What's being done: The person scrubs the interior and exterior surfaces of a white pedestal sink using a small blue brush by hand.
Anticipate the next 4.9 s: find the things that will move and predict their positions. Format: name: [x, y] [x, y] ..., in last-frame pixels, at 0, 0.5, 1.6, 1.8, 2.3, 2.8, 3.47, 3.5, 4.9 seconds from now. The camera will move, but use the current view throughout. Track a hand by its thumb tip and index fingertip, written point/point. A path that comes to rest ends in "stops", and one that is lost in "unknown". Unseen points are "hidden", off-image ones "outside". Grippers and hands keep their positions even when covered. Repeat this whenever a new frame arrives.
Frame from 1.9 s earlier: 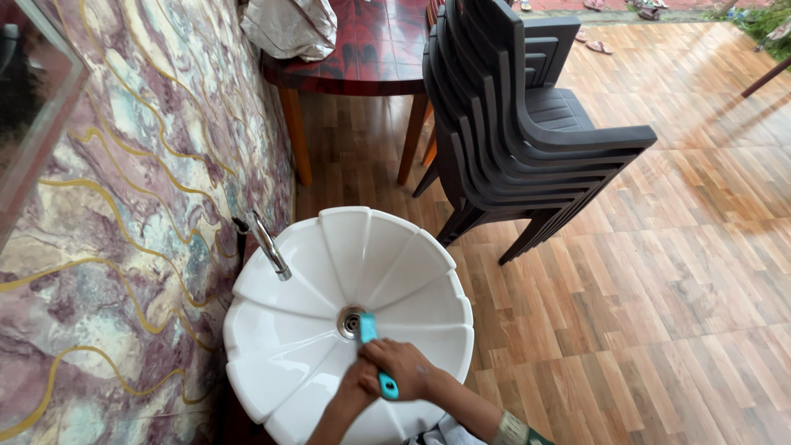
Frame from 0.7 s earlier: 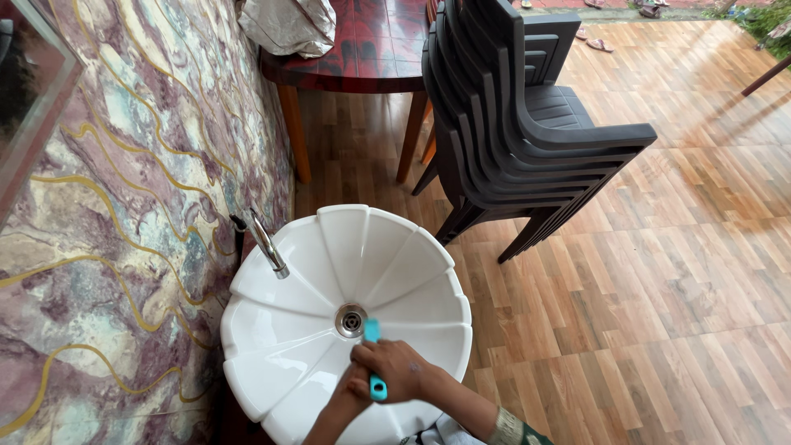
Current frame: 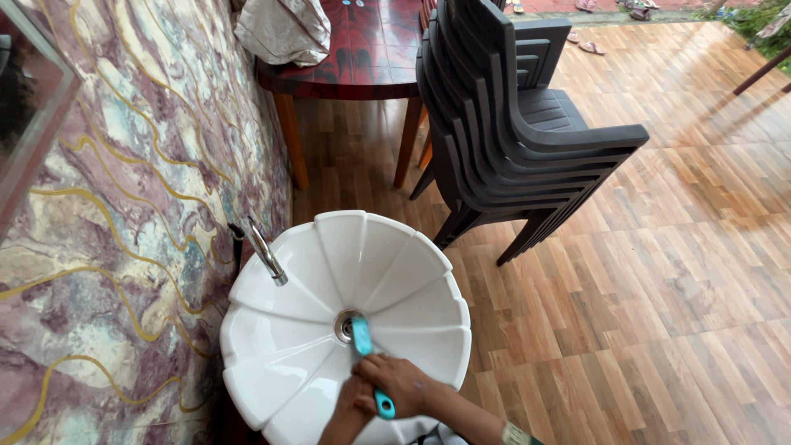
small turquoise scrub brush: [372, 367] [367, 356] [392, 367] [365, 353] [368, 340] [356, 340] [326, 352] [322, 362] [345, 310]
left hand: [381, 386]/[381, 367] [377, 377]/[374, 362] [384, 377]/[387, 361] [375, 367]/[377, 357] [374, 356]/[374, 352] [363, 361]/[364, 347] [344, 372]/[347, 348] [345, 380]/[347, 355] [355, 332]/[360, 311]
right hand: [359, 401]/[361, 373] [350, 391]/[354, 363] [363, 383]/[376, 364] [355, 383]/[360, 359] [358, 361]/[358, 338] [344, 374]/[342, 347] [331, 394]/[313, 359] [332, 402]/[311, 368] [338, 348]/[330, 316]

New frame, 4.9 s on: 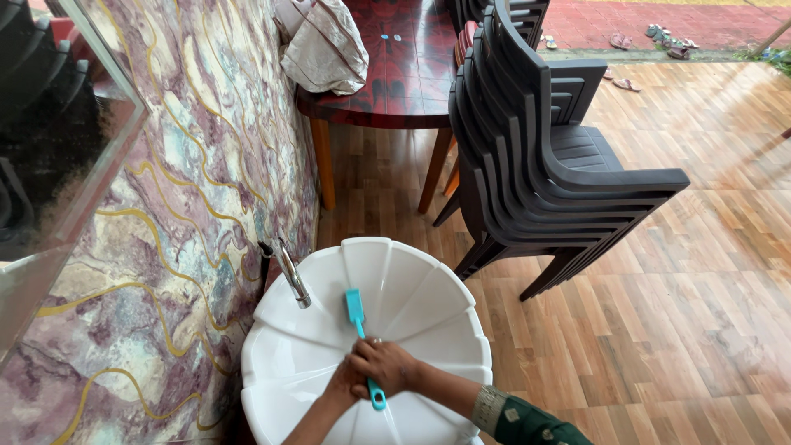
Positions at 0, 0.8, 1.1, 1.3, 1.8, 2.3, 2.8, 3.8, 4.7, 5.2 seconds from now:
small turquoise scrub brush: [365, 347] [396, 328] [413, 341] [413, 345] [407, 379] [386, 381] [390, 387] [398, 415] [385, 383] [386, 381]
left hand: [373, 370]/[379, 348] [405, 356]/[409, 338] [420, 371]/[427, 356] [421, 369]/[424, 350] [420, 398]/[418, 382] [396, 401]/[395, 391] [399, 405]/[398, 396] [400, 420]/[400, 402] [402, 400]/[398, 384] [400, 399]/[396, 383]
right hand: [355, 388]/[349, 354] [382, 369]/[384, 340] [397, 381]/[398, 350] [399, 381]/[403, 353] [400, 409]/[399, 379] [381, 413]/[377, 388] [387, 422]/[377, 396] [385, 435]/[378, 404] [375, 418]/[373, 410] [379, 413]/[370, 402]

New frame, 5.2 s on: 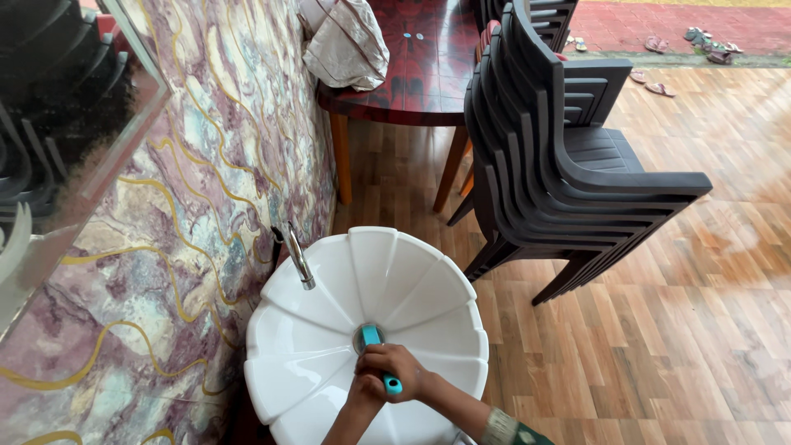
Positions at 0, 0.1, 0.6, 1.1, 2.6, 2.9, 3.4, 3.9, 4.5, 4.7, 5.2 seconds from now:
small turquoise scrub brush: [381, 360] [394, 390] [396, 395] [407, 396] [405, 375] [392, 360] [400, 370] [398, 366] [399, 355] [449, 361] [450, 378]
left hand: [394, 381]/[392, 365] [397, 394]/[396, 378] [403, 398]/[401, 386] [405, 393]/[401, 379] [412, 389]/[407, 381] [411, 377]/[407, 364] [430, 377]/[424, 364] [428, 375]/[424, 365] [424, 371]/[419, 361] [447, 388]/[444, 376] [460, 387]/[448, 377]
right hand: [369, 385]/[362, 374] [378, 399]/[372, 390] [382, 407]/[374, 395] [396, 404]/[384, 392] [389, 398]/[382, 379] [390, 399]/[379, 377] [400, 400]/[388, 381] [398, 408]/[383, 385] [405, 396]/[391, 378] [433, 400]/[431, 378] [456, 405]/[437, 390]

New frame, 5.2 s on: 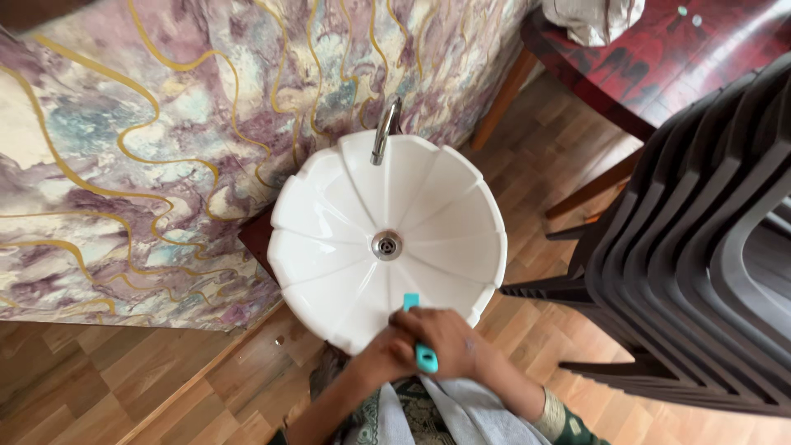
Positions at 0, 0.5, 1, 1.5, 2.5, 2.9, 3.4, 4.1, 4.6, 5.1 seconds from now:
small turquoise scrub brush: [418, 333] [418, 346] [408, 338] [370, 326] [374, 231] [390, 222] [393, 215] [387, 295] [415, 326] [402, 332]
left hand: [421, 350]/[420, 336] [424, 355]/[425, 345] [419, 347]/[416, 341] [391, 335]/[393, 322] [381, 259]/[393, 244] [397, 252]/[409, 238] [400, 248]/[410, 235] [394, 319]/[398, 309] [417, 341]/[418, 327] [417, 347]/[416, 330]
right hand: [398, 343]/[397, 324] [410, 361]/[401, 336] [401, 347]/[393, 326] [364, 339]/[357, 316] [350, 254]/[356, 227] [365, 243]/[370, 218] [366, 248]/[370, 221] [361, 295]/[364, 280] [389, 333]/[384, 312] [390, 348]/[382, 319]

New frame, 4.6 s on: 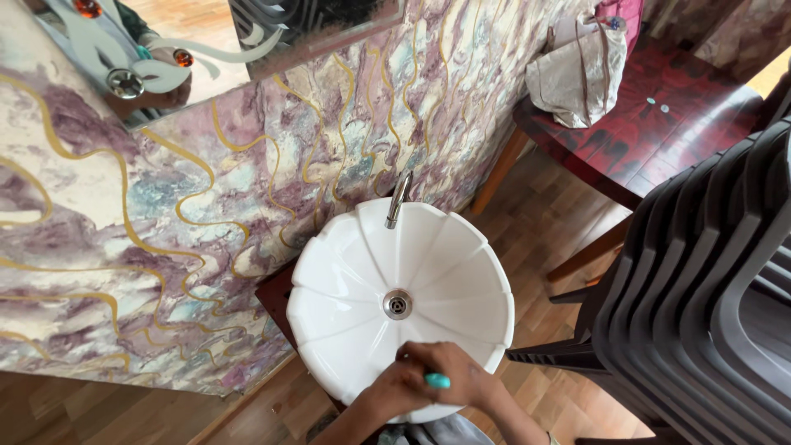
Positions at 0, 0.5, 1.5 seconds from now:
small turquoise scrub brush: [429, 372] [417, 378] [355, 331]
left hand: [429, 388]/[429, 374] [429, 394]/[428, 377] [362, 356]/[374, 345]
right hand: [408, 378]/[402, 358] [410, 393]/[401, 364] [334, 329]/[350, 307]

